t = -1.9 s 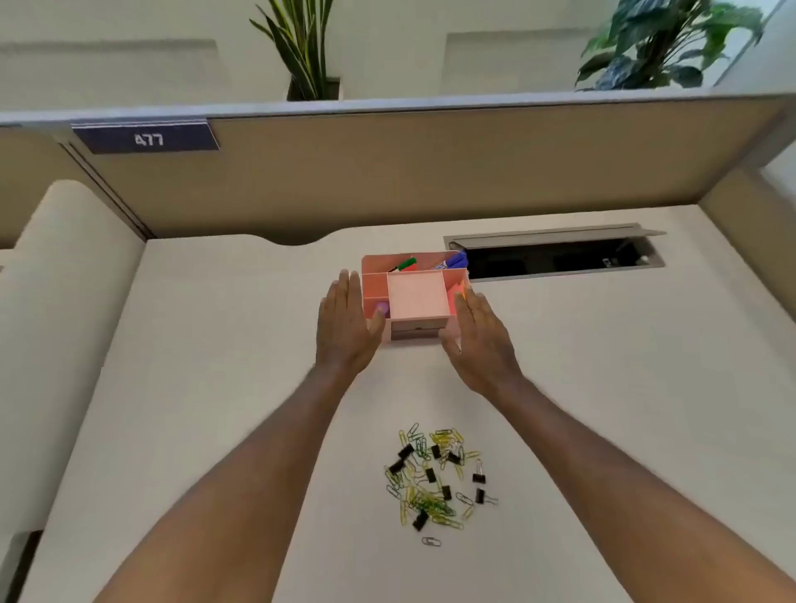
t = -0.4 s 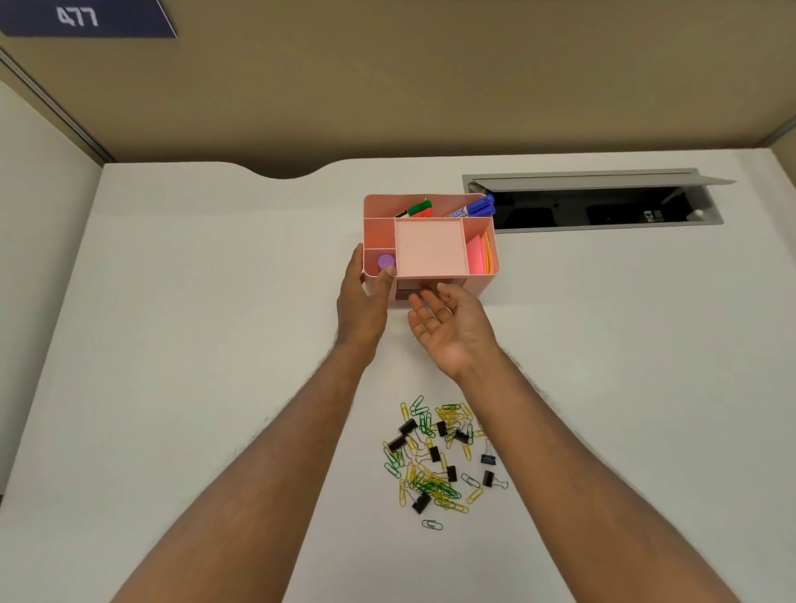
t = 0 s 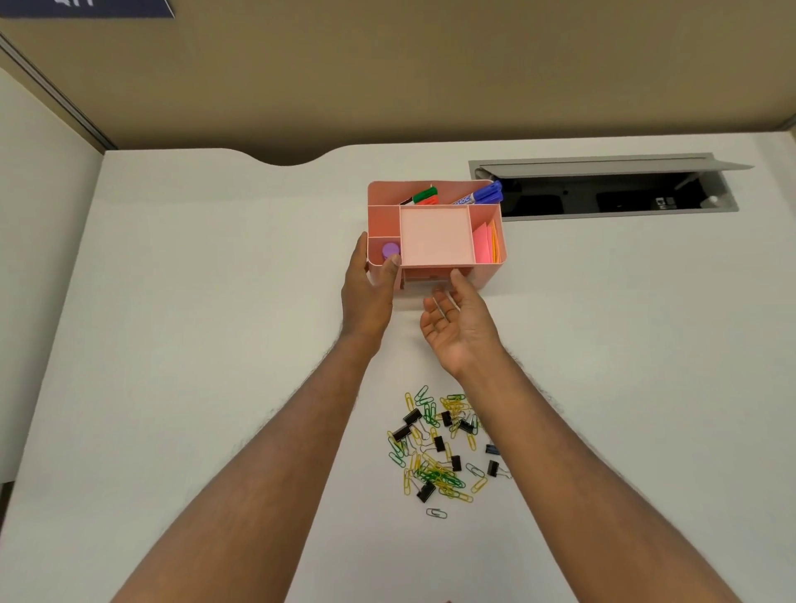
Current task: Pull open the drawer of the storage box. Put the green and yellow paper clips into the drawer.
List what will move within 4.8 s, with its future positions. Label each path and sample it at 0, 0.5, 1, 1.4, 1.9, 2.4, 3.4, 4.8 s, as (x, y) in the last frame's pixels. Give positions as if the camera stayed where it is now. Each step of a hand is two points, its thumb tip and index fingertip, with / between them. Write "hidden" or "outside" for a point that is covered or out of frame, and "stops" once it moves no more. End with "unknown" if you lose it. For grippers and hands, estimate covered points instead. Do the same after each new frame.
clear plastic drawer: (435, 275) (438, 294) stops
left hand: (396, 250)/(372, 232) (395, 251)/(369, 232) (397, 344)/(383, 323) (426, 406)/(418, 379) (418, 415)/(422, 416) (416, 419)/(418, 414) (407, 288)/(412, 285) (424, 485)/(417, 448)
right hand: (446, 274)/(439, 283) (449, 299)/(438, 306) (473, 365)/(469, 355) (451, 415)/(449, 388) (457, 416)/(452, 411) (465, 409)/(465, 406) (474, 302)/(460, 295) (466, 473)/(483, 436)

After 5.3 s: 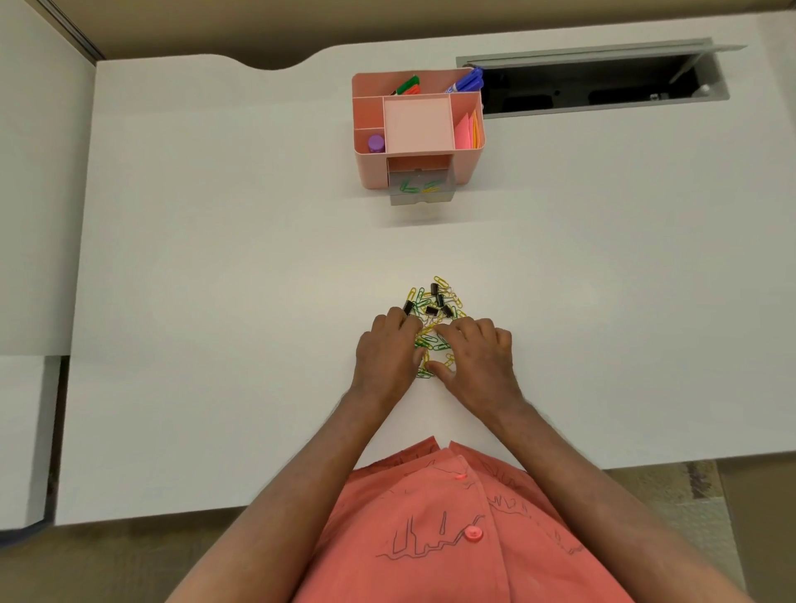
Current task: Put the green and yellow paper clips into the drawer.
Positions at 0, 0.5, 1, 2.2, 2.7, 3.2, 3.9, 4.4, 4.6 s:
bunch of green and yellow paper clips: (429, 344) (429, 340) (426, 328) (411, 174) (422, 180) stops
black binder clip: (440, 301) (440, 301) (440, 301) (440, 301) (440, 301) (440, 301) (442, 308) (494, 293) (493, 293)
black binder clip: (448, 311) (448, 311) (448, 311) (448, 311) (448, 311) (448, 311) (478, 304) (497, 299) (498, 301)
left hand: (419, 350)/(413, 329) (409, 343)/(413, 340) (414, 319)/(411, 317) (404, 178)/(404, 171) (411, 161)/(414, 158) (412, 300)/(412, 290) (418, 310)/(418, 307) (428, 312)/(425, 287) (435, 313)/(425, 285)
right hand: (431, 366)/(442, 332) (452, 343)/(443, 336) (443, 348)/(437, 335) (429, 165)/(420, 164) (467, 191)/(457, 186) (468, 305)/(456, 281) (451, 323)/(440, 308) (498, 304)/(484, 293) (471, 316)/(476, 293)

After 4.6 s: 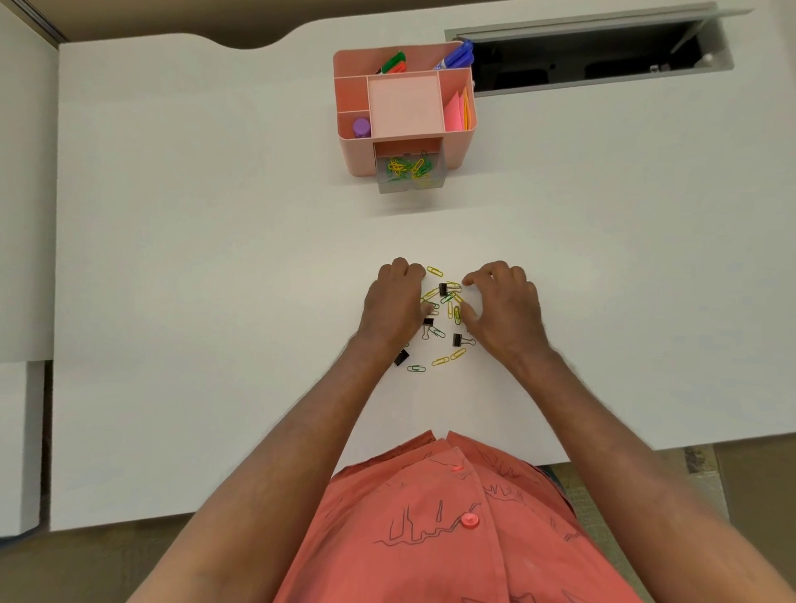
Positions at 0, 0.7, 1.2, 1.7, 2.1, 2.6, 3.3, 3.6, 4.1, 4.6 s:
small bunch of green and yellow paper clips: (451, 302) (442, 301) (456, 277) (417, 150) (420, 162) hidden hidden hidden hidden hidden
black binder clip: (443, 290) (443, 290) (443, 290) (443, 290) (443, 290) (440, 283) (476, 274) stops
left hand: (429, 304)/(417, 275) (413, 304)/(423, 299) (399, 282)/(409, 276) (381, 185)/(394, 177) (389, 158)/(397, 147) (388, 293)/(390, 275) (389, 298)/(392, 298) (390, 290)/(397, 286) (416, 313)/(423, 295) (415, 308)/(419, 308)
right hand: (466, 307)/(470, 283) (453, 310)/(451, 304) (455, 276)/(454, 268) (426, 141)/(416, 143) (459, 162)/(445, 156) (453, 295)/(436, 282) (475, 286)/(463, 266) (446, 318)/(435, 270) (444, 327)/(439, 303) (455, 319)/(441, 307)

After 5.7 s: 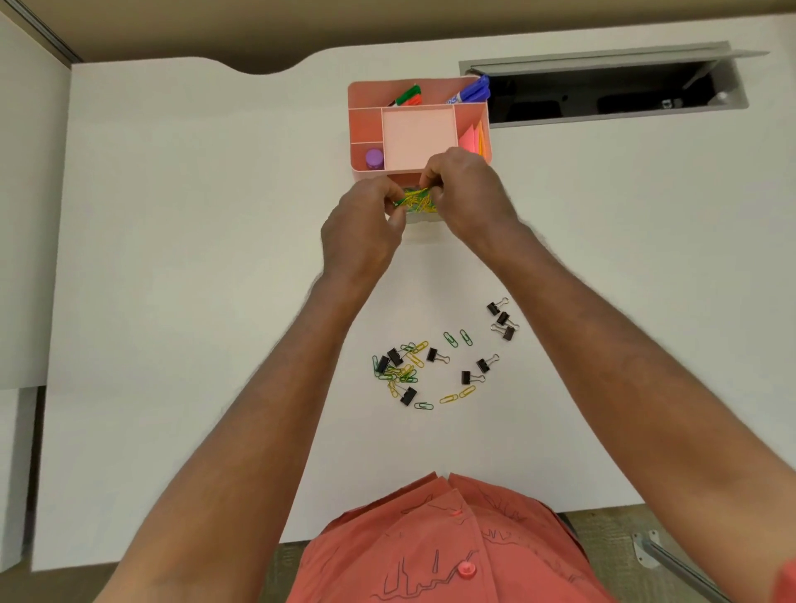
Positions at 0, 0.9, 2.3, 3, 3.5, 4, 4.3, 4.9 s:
small bunch of green and yellow paper clips: (400, 372) (400, 372) (400, 372) (400, 372) (422, 352) (432, 346) (435, 357) (447, 348)
black binder clip: (383, 364) hidden (399, 342) (401, 334) (403, 311) stops
black binder clip: (432, 354) (432, 356) (454, 295) stops
left hand: (396, 206)/(400, 196) (394, 333)/(390, 323) (403, 347)/(393, 332) (402, 339)/(406, 322) (398, 318)/(396, 297) (396, 387)/(384, 345) (395, 366)/(404, 357) (409, 354)/(413, 353)
right hand: (446, 187)/(429, 187) (434, 340)/(428, 322) (470, 358)/(475, 341) (441, 354)/(447, 336) (409, 363)/(423, 338) (430, 350)/(426, 341) (431, 365)/(427, 347) (443, 353)/(440, 349)

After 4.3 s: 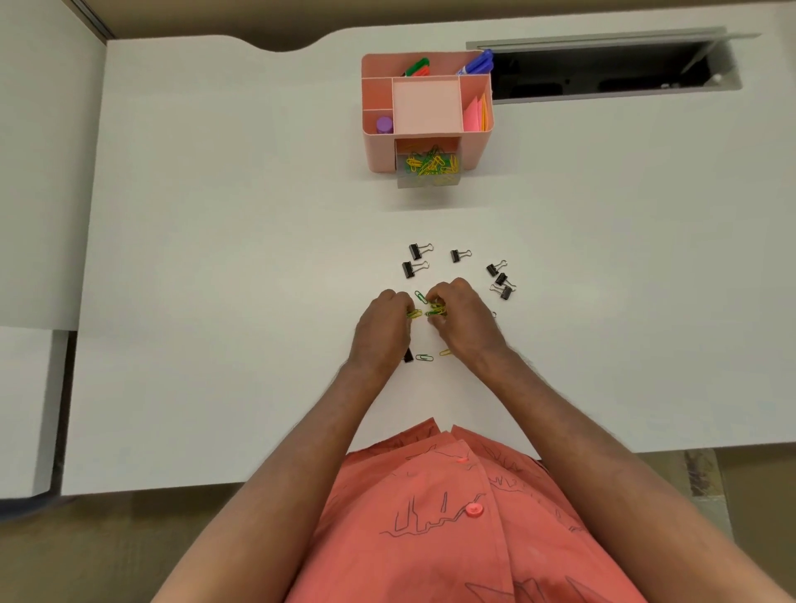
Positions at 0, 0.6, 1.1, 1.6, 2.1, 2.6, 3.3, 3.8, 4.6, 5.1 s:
small bunch of green and yellow paper clips: (437, 310) (448, 301) (445, 150) (432, 157) (432, 157) hidden hidden hidden hidden hidden
few green and yellow paper clips: hidden hidden (407, 314) (407, 314) (407, 314) (407, 314) (414, 312) (422, 310) (429, 308) (429, 309)
left hand: (399, 319)/(408, 312) (413, 307)/(417, 307) (404, 225)/(406, 225) (412, 150)/(417, 147) (407, 233)/(410, 229) (394, 336)/(402, 295) (412, 321)/(414, 302) (405, 310)/(413, 313) (408, 307)/(418, 309) (416, 307)/(424, 305)
right hand: (433, 319)/(430, 302) (445, 307)/(441, 303) (451, 155)/(437, 146) (455, 146)/(443, 138) (457, 272)/(449, 264) (420, 325)/(422, 291) (436, 312)/(427, 303) (452, 312)/(435, 302) (444, 317)/(437, 300) (452, 312)/(441, 302)

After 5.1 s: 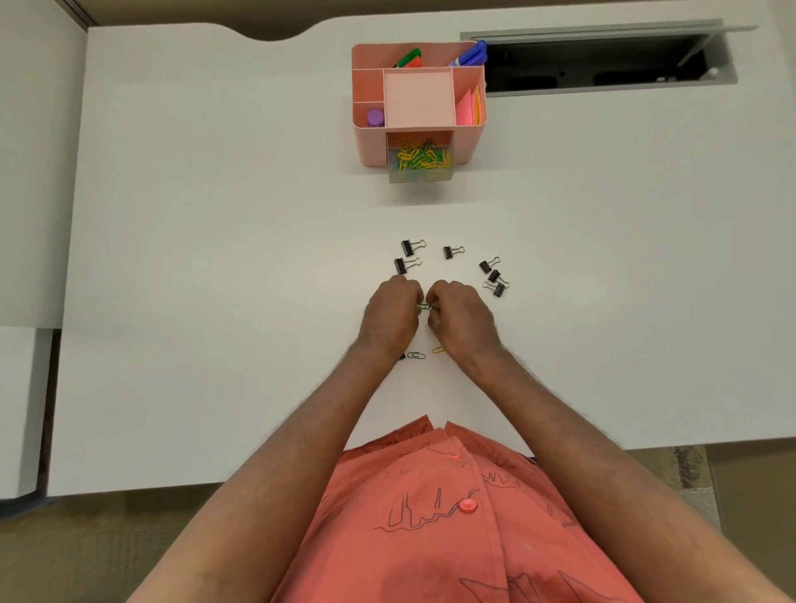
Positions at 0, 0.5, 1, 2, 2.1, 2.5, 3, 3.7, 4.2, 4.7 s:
few green and yellow paper clips: (422, 306) (424, 306) (421, 265) (420, 154) hidden hidden hidden hidden hidden hidden
yellow paper clips: (450, 339) (450, 339) (450, 339) (450, 339) (450, 339) (450, 339) (450, 339) (454, 341) (456, 343) (453, 364)
left hand: (408, 304)/(416, 302) (406, 306)/(418, 308) (413, 264)/(421, 259) (436, 300)/(432, 288) (442, 336)/(434, 314) (427, 331)/(430, 335) (433, 331)/(431, 327) (427, 311)/(418, 316) (430, 341)/(430, 337) (416, 341)/(419, 346)
right hand: (445, 310)/(433, 299) (451, 314)/(439, 305) (459, 312)/(443, 298) (463, 227)/(455, 223) (459, 173)/(451, 166) (440, 139)/(425, 142) (467, 292)/(458, 286) (462, 336)/(458, 335) (461, 337)/(448, 333) (457, 353)/(442, 349)

